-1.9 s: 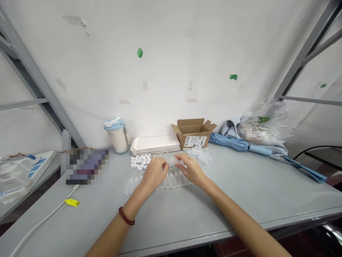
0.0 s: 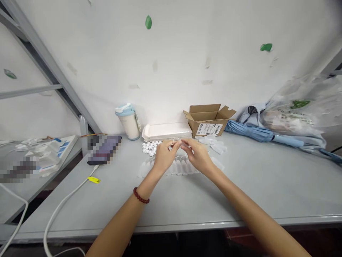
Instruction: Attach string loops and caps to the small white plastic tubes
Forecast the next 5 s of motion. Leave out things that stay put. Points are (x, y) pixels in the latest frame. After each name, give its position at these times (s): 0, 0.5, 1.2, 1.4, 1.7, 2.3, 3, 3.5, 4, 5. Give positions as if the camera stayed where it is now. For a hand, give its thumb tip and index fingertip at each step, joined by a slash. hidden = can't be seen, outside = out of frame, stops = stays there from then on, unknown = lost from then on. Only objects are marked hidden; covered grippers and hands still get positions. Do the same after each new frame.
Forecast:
small translucent white plastic tube: (180, 143) (176, 145) (169, 147) (165, 152) (149, 171) (141, 195) stops
left hand: (179, 141)/(182, 146) (165, 134)/(166, 141) (173, 152)/(173, 140) (169, 157)/(168, 144) (154, 178)/(151, 161) (142, 205)/(145, 188) (146, 170)/(147, 165) (164, 145)/(166, 147) (166, 142)/(167, 144) (172, 132)/(171, 135)
right hand: (183, 145)/(178, 142) (164, 137)/(162, 138) (168, 140)/(164, 141) (164, 144)/(160, 146) (147, 167)/(144, 171) (147, 196)/(147, 191) (177, 153)/(173, 154) (210, 143)/(207, 140) (214, 143)/(210, 140) (213, 148)/(212, 145)

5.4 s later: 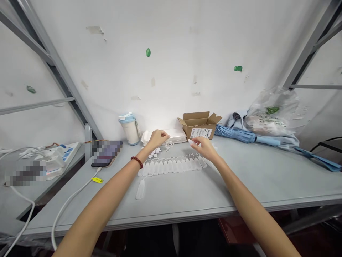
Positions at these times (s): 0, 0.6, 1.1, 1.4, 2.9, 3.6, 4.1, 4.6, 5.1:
small translucent white plastic tube: (192, 143) (181, 146) (179, 148) (177, 150) (151, 195) (150, 194) (149, 193) stops
left hand: (169, 136)/(168, 139) (176, 141)/(176, 143) (176, 146)/(179, 145) (174, 152)/(180, 146) (141, 200)/(145, 180) (141, 201)/(147, 183) (142, 202)/(146, 182) (144, 200)/(146, 178) (143, 199)/(146, 179)
right hand: (192, 145)/(191, 142) (182, 148)/(180, 145) (180, 150)/(179, 146) (179, 150)/(177, 144) (150, 206)/(152, 187) (148, 209)/(151, 186) (145, 209)/(150, 187) (145, 203)/(150, 185) (145, 204)/(151, 185)

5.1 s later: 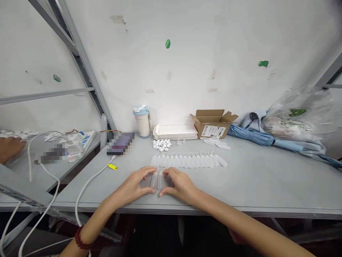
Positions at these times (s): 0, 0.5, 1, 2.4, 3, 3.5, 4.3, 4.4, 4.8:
small translucent white plastic tube: hidden hidden hidden (218, 145) (188, 146) (185, 150) (184, 153) (186, 153) (172, 179)
left hand: (156, 189)/(158, 171) (162, 152)/(163, 154) (176, 142)/(180, 141) (180, 139)/(181, 141) (183, 142)/(182, 144) (182, 144)/(184, 146) (178, 157)/(179, 157) (169, 167)/(169, 160) (159, 189)/(159, 173)
right hand: (157, 194)/(162, 177) (204, 137)/(202, 146) (220, 136)/(221, 142) (222, 149)/(220, 146) (185, 149)/(184, 147) (187, 152)/(186, 148) (188, 151)/(187, 149) (185, 155)/(184, 151) (169, 177)/(171, 175)

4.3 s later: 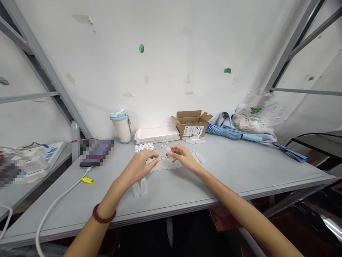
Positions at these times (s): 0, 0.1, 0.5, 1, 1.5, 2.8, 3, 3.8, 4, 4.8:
small translucent white plastic tube: (165, 155) (166, 155) (154, 183) (149, 186) (149, 190) (148, 187) (148, 187) (148, 188) (148, 188) (148, 184)
left hand: (159, 160)/(161, 159) (150, 172)/(151, 164) (142, 195)/(142, 178) (143, 199)/(146, 178) (136, 207)/(142, 180) (142, 198)/(146, 178) (143, 197)/(147, 177) (147, 174)/(148, 166) (150, 186)/(151, 173) (151, 189)/(154, 176)
right hand: (169, 152)/(168, 150) (166, 156)/(165, 153) (152, 181)/(154, 179) (150, 185)/(151, 186) (149, 187)/(151, 187) (146, 204)/(145, 179) (146, 203)/(145, 178) (155, 183)/(154, 163) (166, 170)/(167, 158) (182, 154)/(182, 151)

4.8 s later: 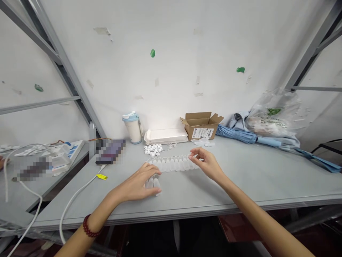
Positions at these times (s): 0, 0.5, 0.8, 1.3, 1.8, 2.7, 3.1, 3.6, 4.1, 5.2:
small translucent white plastic tube: hidden (211, 143) (209, 144) (200, 141) (176, 149) (176, 153) (172, 161) (173, 163) (167, 185) (163, 186)
left hand: (159, 189)/(162, 177) (168, 148)/(170, 151) (168, 136)/(170, 137) (170, 140)/(173, 141) (170, 146)/(174, 147) (171, 151)/(177, 150) (169, 163)/(175, 159) (173, 169)/(175, 160) (169, 193)/(167, 180) (148, 199)/(146, 175)
right hand: (190, 156)/(190, 153) (213, 143)/(209, 139) (211, 146)/(206, 142) (199, 140)/(197, 138) (176, 151)/(172, 147) (178, 157)/(173, 147) (172, 162)/(171, 156) (171, 161)/(171, 158) (166, 183)/(165, 185) (163, 202)/(159, 173)

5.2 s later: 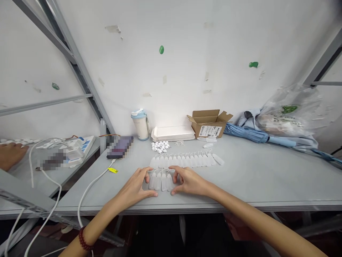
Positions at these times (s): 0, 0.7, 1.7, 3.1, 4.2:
small translucent white plastic tube: (208, 146) (208, 146) (208, 146) (208, 145) (190, 145)
left hand: (156, 193)/(153, 171) (160, 192)/(155, 170) (160, 186)/(158, 170) (177, 135)/(178, 138) (183, 139)/(181, 143)
right hand: (171, 197)/(166, 169) (165, 196)/(165, 171) (167, 190)/(168, 168) (212, 147)/(207, 144) (193, 148)/(192, 143)

